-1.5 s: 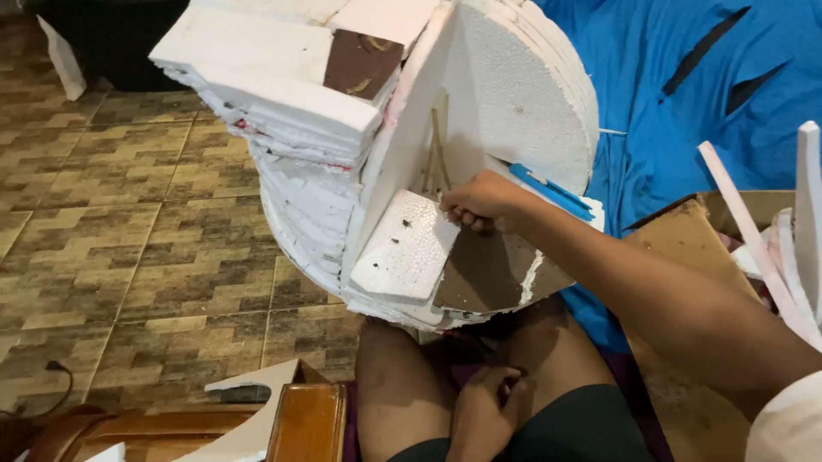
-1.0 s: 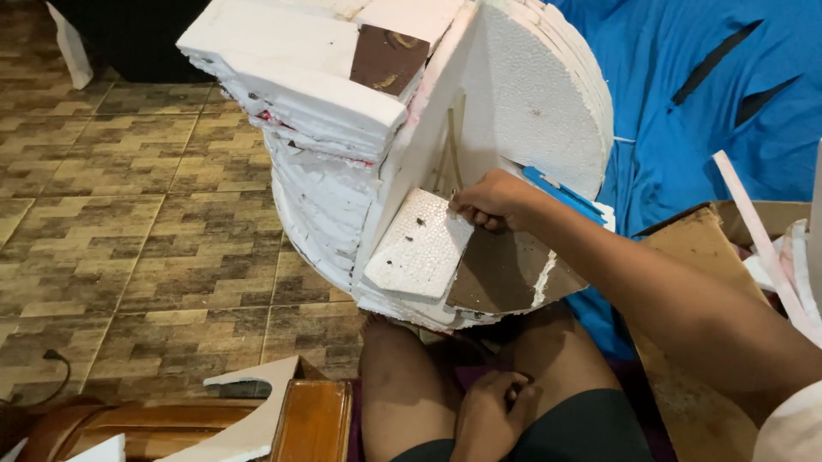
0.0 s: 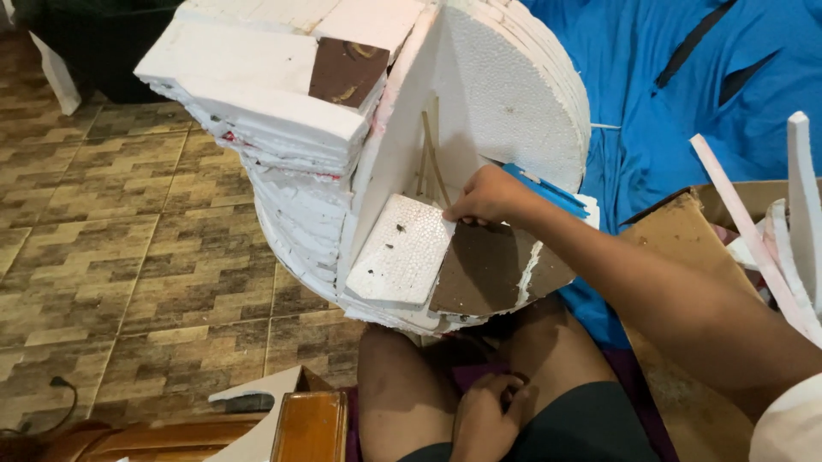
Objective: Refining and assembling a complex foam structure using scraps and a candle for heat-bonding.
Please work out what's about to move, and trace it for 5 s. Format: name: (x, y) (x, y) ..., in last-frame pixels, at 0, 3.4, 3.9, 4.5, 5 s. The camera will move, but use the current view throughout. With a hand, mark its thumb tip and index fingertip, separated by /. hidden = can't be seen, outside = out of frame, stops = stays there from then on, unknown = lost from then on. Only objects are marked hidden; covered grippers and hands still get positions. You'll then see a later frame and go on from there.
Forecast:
right hand: (447, 219)/(469, 221) (449, 194)/(456, 204) (455, 193)/(457, 205) (583, 161)/(561, 156) outside/(819, 193)

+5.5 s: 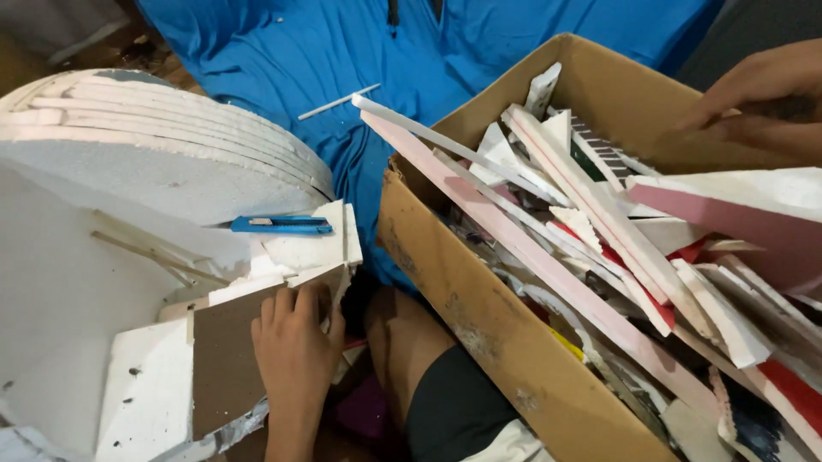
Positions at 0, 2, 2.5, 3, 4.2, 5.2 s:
yellow rectangular foam piece: hidden hidden hidden hidden outside (225, 267)
left hand: (334, 309)/(322, 300) (386, 384)/(385, 387) outside outside outside (243, 293)/(230, 297)

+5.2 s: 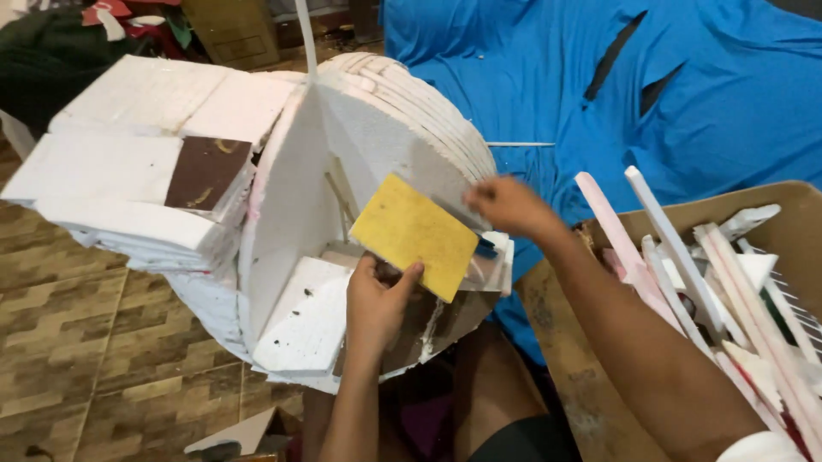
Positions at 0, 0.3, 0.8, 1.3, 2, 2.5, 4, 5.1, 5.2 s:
blue utility knife: (484, 245) (471, 232) (493, 196) (546, 208) (539, 212) (541, 214) (540, 219) (546, 205) (548, 204)
yellow rectangular foam piece: (414, 236) (406, 233) (402, 229) (450, 237) (475, 247) (474, 245) (467, 246) (473, 245) (474, 245)
left hand: (422, 264)/(399, 260) (416, 262)/(389, 257) (400, 257)/(390, 254) (456, 259)/(377, 226) (400, 231)/(394, 218) (410, 252)/(396, 248) (348, 299)/(361, 299) (486, 276)/(469, 239) (486, 276)/(468, 239)
right hand: (463, 200)/(465, 205) (457, 248)/(462, 231) (507, 220)/(520, 206) (541, 223)/(538, 212) (521, 237)/(530, 239) (518, 240)/(529, 240) (521, 235)/(540, 224) (527, 229)/(527, 232) (528, 229)/(528, 233)

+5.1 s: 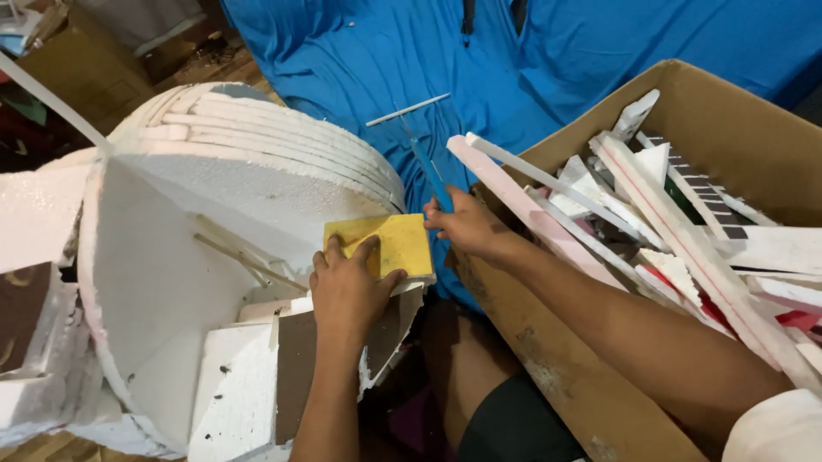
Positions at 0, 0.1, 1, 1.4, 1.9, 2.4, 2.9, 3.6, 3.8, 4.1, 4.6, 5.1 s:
blue utility knife: (433, 180) (434, 179) (429, 180) (426, 182) (444, 166) (434, 171) (438, 173) (440, 169) (441, 178) stops
yellow rectangular foam piece: (379, 246) (379, 246) (382, 248) (380, 249) (372, 233) (362, 240) (355, 234) (368, 235) (352, 225) (350, 214) (350, 223) (363, 226)
left hand: (402, 274)/(374, 241) (402, 274)/(373, 242) (393, 277)/(367, 243) (394, 286)/(365, 241) (365, 248)/(346, 236) (355, 260)/(332, 247) (341, 256)/(322, 248) (355, 262)/(337, 254) (342, 242)/(325, 242) (341, 234)/(325, 234) (340, 242)/(324, 241) (348, 253)/(332, 250)
right hand: (425, 210)/(429, 212) (426, 210)/(430, 212) (428, 211)/(429, 216) (427, 216)/(429, 220) (432, 193)/(433, 198) (425, 203)/(426, 206) (428, 196)/(426, 203) (432, 195)/(436, 188) (434, 202)/(435, 202) (430, 207)/(438, 200) (433, 207)/(436, 198) (430, 205)/(427, 203)

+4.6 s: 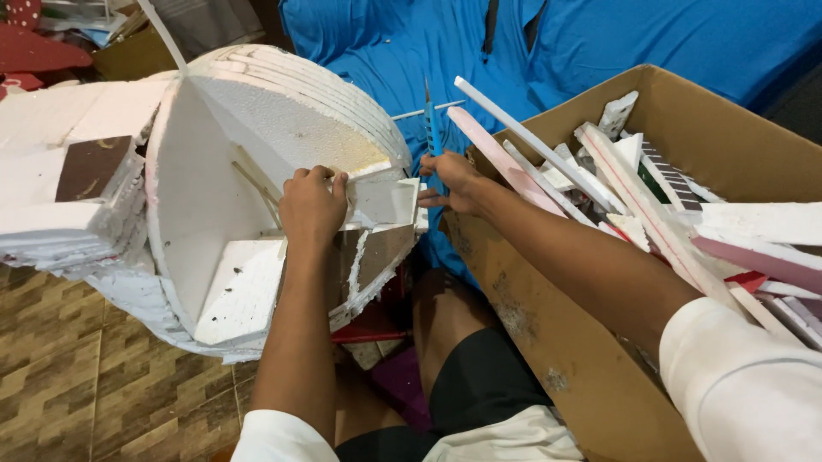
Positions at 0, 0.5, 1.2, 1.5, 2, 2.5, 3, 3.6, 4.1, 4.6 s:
blue utility knife: (433, 132) (430, 131) (419, 144) (423, 143) (424, 143) (424, 145) (425, 142) (425, 152) (416, 158) (420, 157)
yellow rectangular foam piece: (355, 171) (365, 176) (364, 184) (367, 193) (362, 192) (356, 196) (361, 197) (367, 198) (372, 192) (381, 192)
left hand: (343, 174)/(330, 177) (348, 187)/(335, 186) (353, 200)/(340, 194) (360, 214)/(352, 203) (413, 201)/(412, 193) (424, 197)/(411, 196) (437, 226)/(437, 223) (429, 266)/(434, 238) (390, 202)/(347, 181) (370, 202)/(344, 183)
right hand: (424, 154)/(430, 156) (423, 154)/(421, 158) (417, 165)/(421, 168) (420, 165)/(420, 171) (418, 167)/(420, 168) (418, 166)/(421, 167) (419, 163)/(422, 164) (420, 174)/(424, 173) (414, 179)/(414, 179) (415, 181)/(420, 175)

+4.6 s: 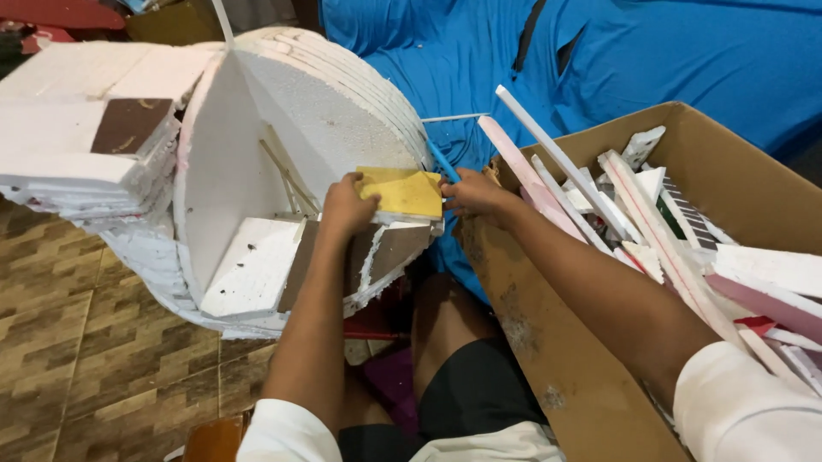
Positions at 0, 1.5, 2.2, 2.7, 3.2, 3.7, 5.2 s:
blue utility knife: (443, 163) (451, 152) stops
left hand: (388, 201)/(364, 178) (521, 306)/(504, 316) (396, 195)/(352, 174) (405, 202)/(359, 179) stops
right hand: (436, 186)/(440, 181) (442, 176)/(445, 176) (441, 170)/(443, 175) (442, 163)/(441, 170) stops

